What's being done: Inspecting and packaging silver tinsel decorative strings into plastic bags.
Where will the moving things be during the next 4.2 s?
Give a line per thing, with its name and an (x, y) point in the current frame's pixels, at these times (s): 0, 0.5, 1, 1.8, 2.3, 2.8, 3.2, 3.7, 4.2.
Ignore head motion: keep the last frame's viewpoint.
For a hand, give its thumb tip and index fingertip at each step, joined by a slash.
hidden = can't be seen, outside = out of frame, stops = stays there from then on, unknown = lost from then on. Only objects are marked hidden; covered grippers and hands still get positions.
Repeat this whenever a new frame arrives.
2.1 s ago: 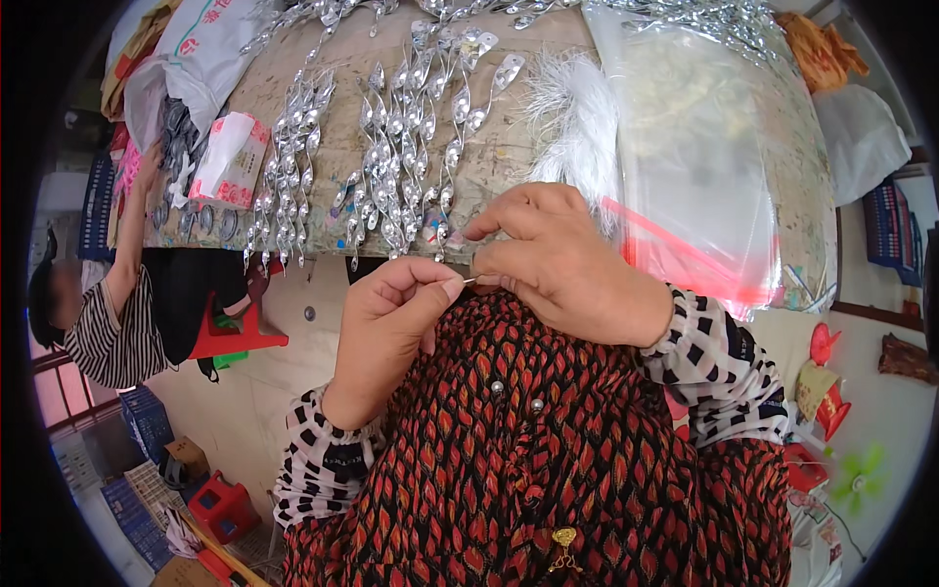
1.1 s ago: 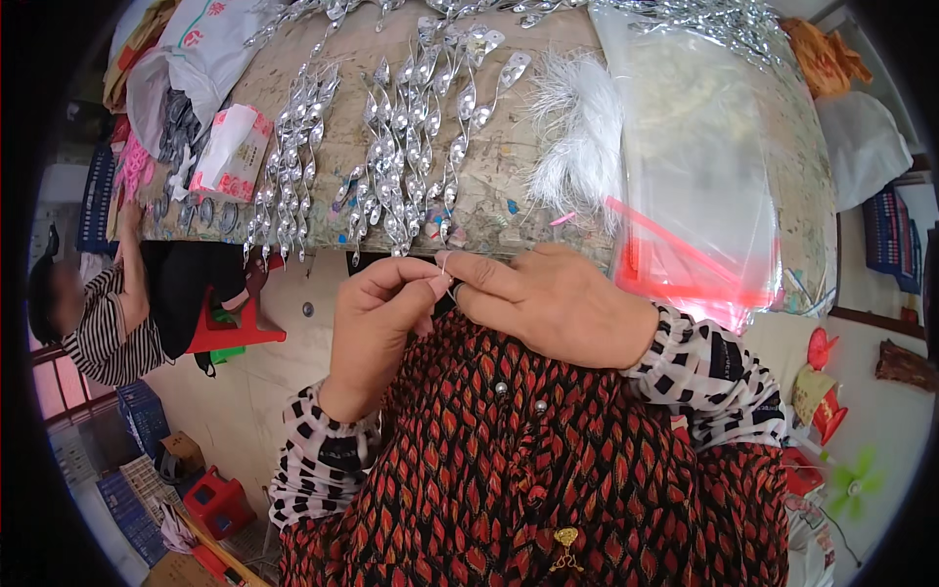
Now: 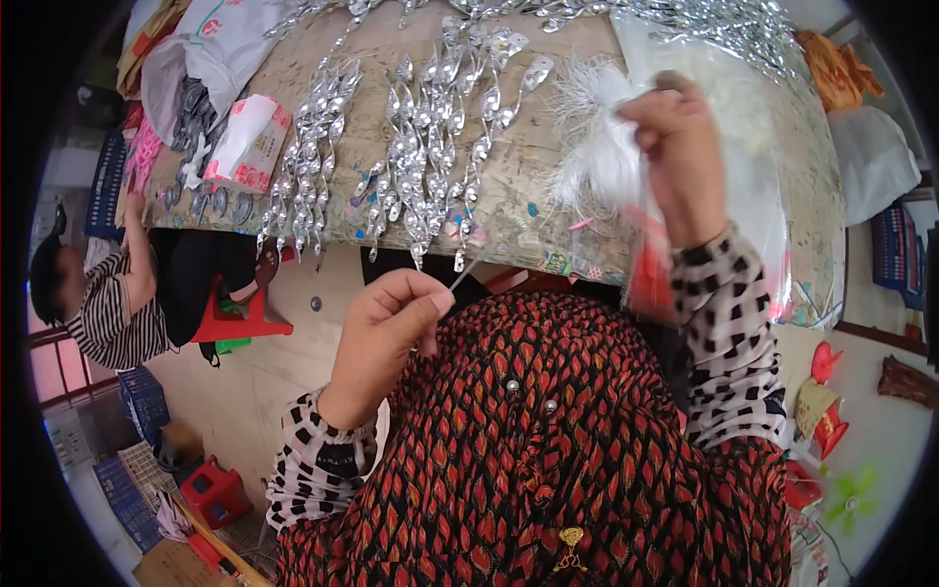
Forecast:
twisted silver strip: (379, 426) (301, 177) (319, 147) hidden hidden hidden hidden hidden hidden
twisted silver strip: (481, 150) (481, 150) (481, 150) (477, 167) (473, 187) (475, 180) (488, 167) (545, 187) (487, 211)
left hand: (443, 298)/(448, 301) (304, 135)/(305, 120) (317, 69)/(308, 59) (420, 119)/(409, 90) (430, 117)/(399, 88) (459, 147)/(426, 95) (469, 150)/(441, 92) (467, 148)/(447, 89) (458, 129)/(424, 89)
right hand: (625, 113)/(643, 80) (460, 264)/(443, 227) (524, 163)/(524, 155) (529, 133)/(523, 128) (521, 133)/(524, 133) (531, 132)/(537, 134) (530, 118)/(545, 120) (585, 122)/(598, 123) (544, 190)/(536, 174)

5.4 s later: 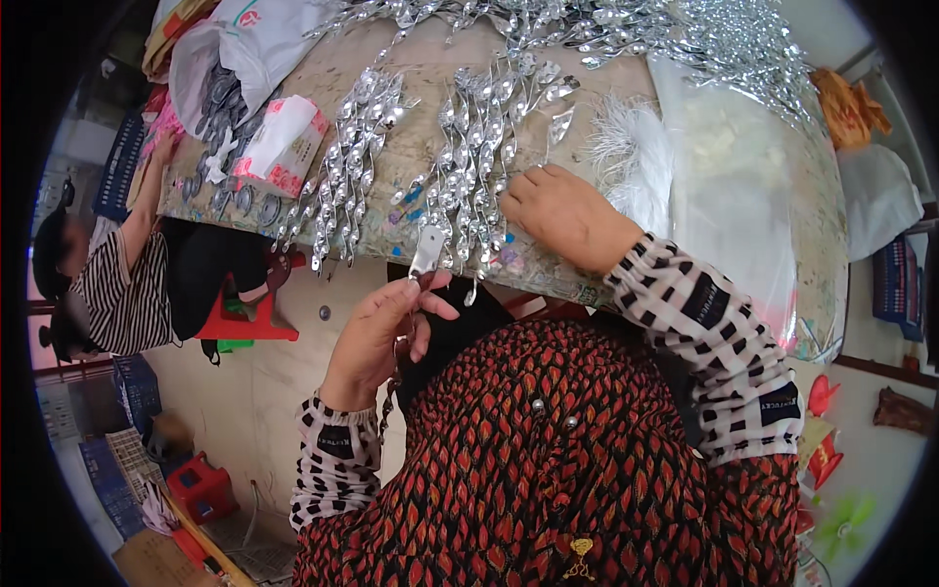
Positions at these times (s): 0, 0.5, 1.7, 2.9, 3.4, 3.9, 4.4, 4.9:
twisted silver strip: (401, 345) (442, 348) (516, 231) (355, 239) (411, 263) (433, 290) (484, 305) (492, 304)
thin white string: hidden hidden (570, 157) hidden (498, 233) (514, 271) (551, 252) (549, 246)
left hand: (411, 281)/(441, 281) (468, 306)/(483, 321) (571, 164)/(560, 165) (396, 98)/(388, 101) (473, 250)/(468, 256) (490, 252)/(480, 254) (493, 247)/(527, 255) (512, 271)/(529, 256)
right hand: (528, 220)/(523, 210) (618, 172)/(614, 162) (581, 157)/(581, 148) (595, 168)/(589, 150) (541, 196)/(514, 182) (531, 281)/(526, 285) (570, 272)/(558, 272) (564, 262)/(555, 264)

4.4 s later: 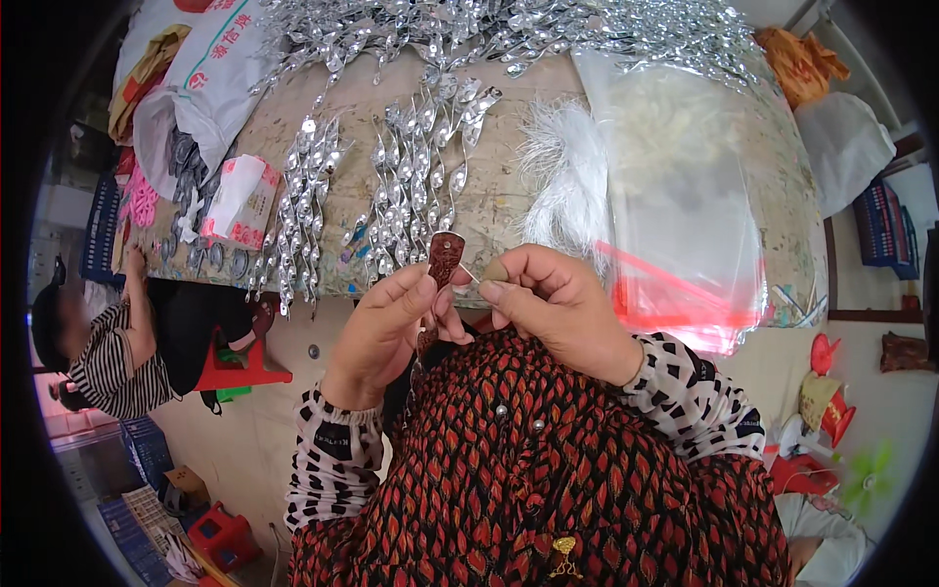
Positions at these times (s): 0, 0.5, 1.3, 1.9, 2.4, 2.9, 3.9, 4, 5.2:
twisted silver strip: (425, 330) (430, 329) (444, 309) (460, 305) (360, 342) (349, 368) (366, 373) (365, 373) (408, 370)
thin white string: (469, 273) (468, 268) (468, 265) (484, 266) (466, 265) (450, 264) hidden hidden (478, 265)
left hand: (423, 276)/(461, 277) (441, 296)/(462, 278) (454, 306)/(451, 265) (464, 316)/(469, 270) (395, 294)/(394, 255) (414, 318)/(431, 277) (447, 308)/(453, 272) (447, 306)/(453, 271) (441, 345)/(456, 326)
right hand: (489, 290)/(480, 291) (484, 281)/(479, 283) (484, 279)/(475, 278) (493, 277)/(499, 246) (503, 216)/(484, 189) (467, 251)/(472, 252) (501, 217)/(502, 211) (499, 214)/(501, 209) (491, 201)/(482, 208)

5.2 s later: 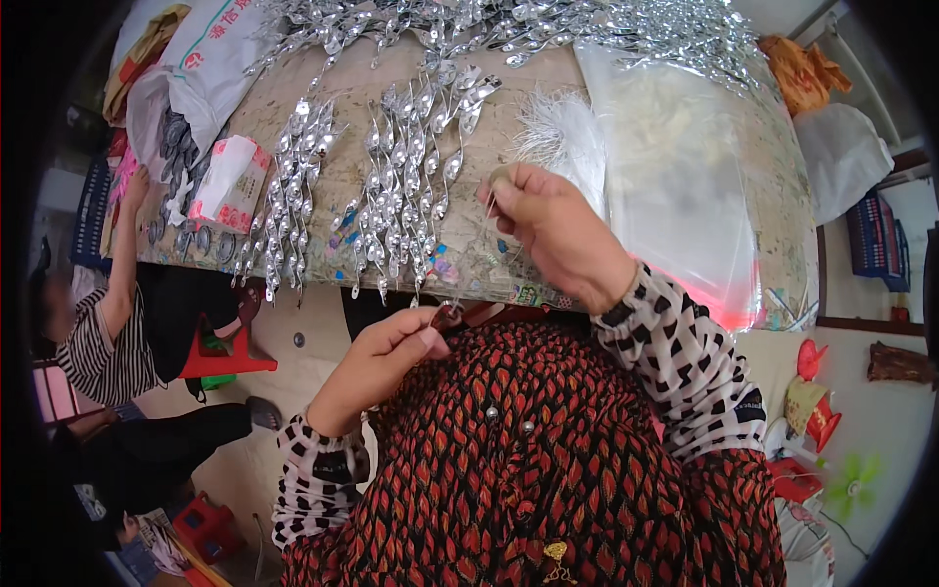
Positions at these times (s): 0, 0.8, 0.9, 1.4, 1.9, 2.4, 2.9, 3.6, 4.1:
thin white string: (472, 252) (470, 266) (466, 260) (469, 287) (468, 307) (455, 273) (439, 285) (429, 345) (423, 339)
left hand: (431, 335)/(447, 315) (449, 277)/(460, 279) (449, 279)/(457, 277) (458, 300)/(466, 297) (446, 317)/(449, 312) (430, 302)/(437, 288) (437, 308)/(444, 301) (429, 323)/(430, 322) (408, 322)/(411, 320)
right hand: (489, 187)/(480, 195) (483, 241)/(470, 232) (532, 211)/(523, 192) (502, 298)/(483, 283) (499, 303)/(488, 314) (482, 317)/(476, 307) (490, 344)/(478, 331) (448, 308)/(436, 277) (418, 343)/(409, 291)

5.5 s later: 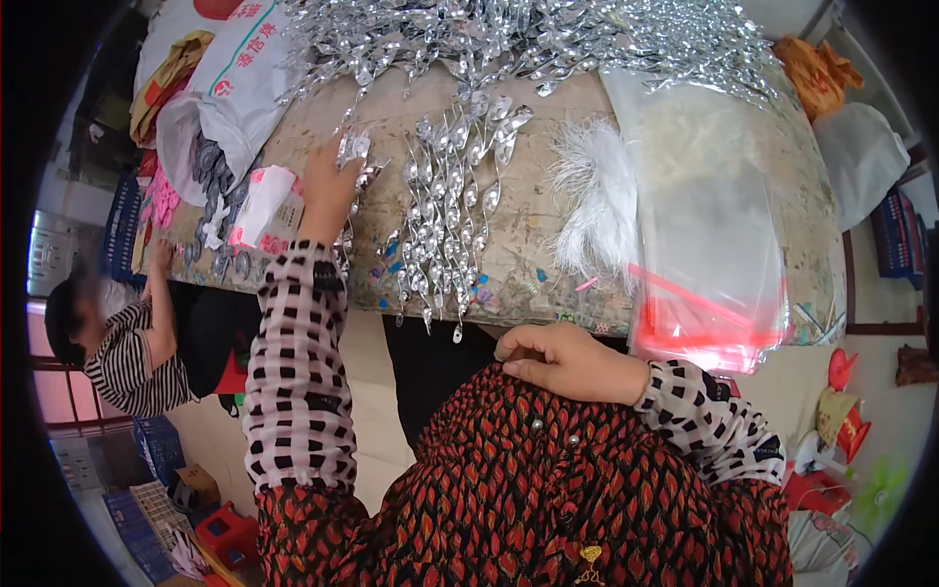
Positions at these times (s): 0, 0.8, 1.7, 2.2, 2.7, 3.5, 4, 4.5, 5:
twisted silver strip: hidden hidden (381, 248) (464, 393) (445, 392) (460, 327) (474, 315) (363, 334) (411, 342)
thin white string: hidden hidden hidden hidden hidden hidden (551, 230) (518, 274) (477, 329)
left hand: (358, 162)/(337, 134) (355, 180)/(330, 159) (382, 176)/(381, 187) (477, 377)/(481, 376) (466, 340)/(481, 351) (515, 239)/(513, 239) (541, 231)/(524, 233) (416, 272)/(406, 271) (462, 336)/(450, 336)
right hand: (511, 371)/(506, 358) (501, 371)/(498, 362) (508, 359)/(502, 343) (508, 320)/(497, 304) (561, 175)/(558, 168) (560, 191)/(557, 173) (561, 239)/(551, 221) (594, 175)/(574, 157) (491, 336)/(474, 319)

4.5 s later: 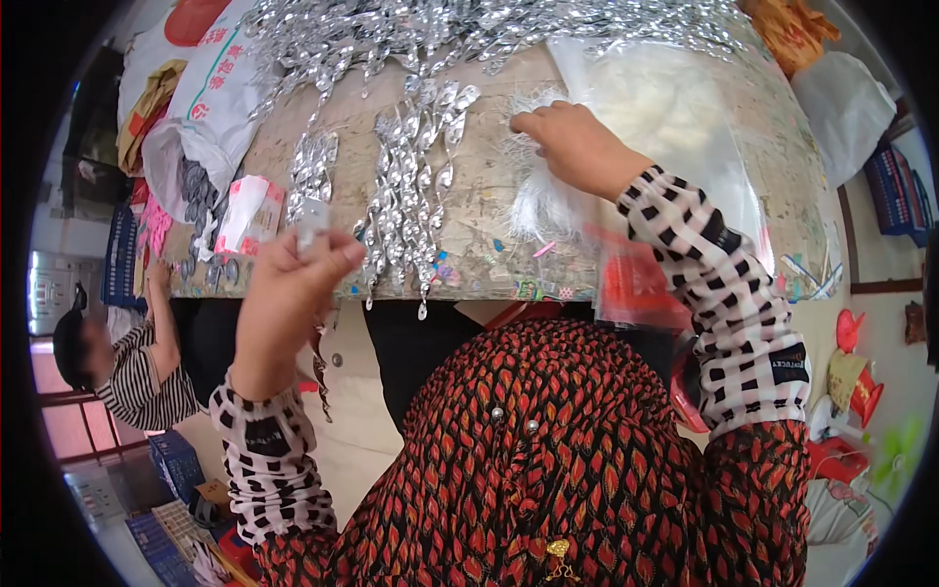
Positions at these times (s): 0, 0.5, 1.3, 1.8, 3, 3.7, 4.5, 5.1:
twisted silver strip: (315, 308) (357, 311) (418, 326) (426, 330) (436, 318) (450, 304) (365, 363) (366, 367)
thin white string: (459, 240) (418, 294) (456, 280) (457, 269) (455, 269) (469, 267) (461, 277) (455, 283)
left hand: (358, 246)/(352, 247) (404, 302)/(393, 303) (415, 286)/(449, 275) (435, 297)/(460, 275) (445, 306)/(454, 271) (454, 313)/(458, 272) (394, 313)/(392, 280) (431, 325)/(445, 291)
right hand: (542, 141)/(520, 127) (431, 299)/(419, 286) (472, 290)/(471, 287) (473, 281)/(472, 281) (471, 282)/(469, 277) (472, 276)/(482, 248) (461, 236)/(440, 212) (477, 276)/(465, 267)

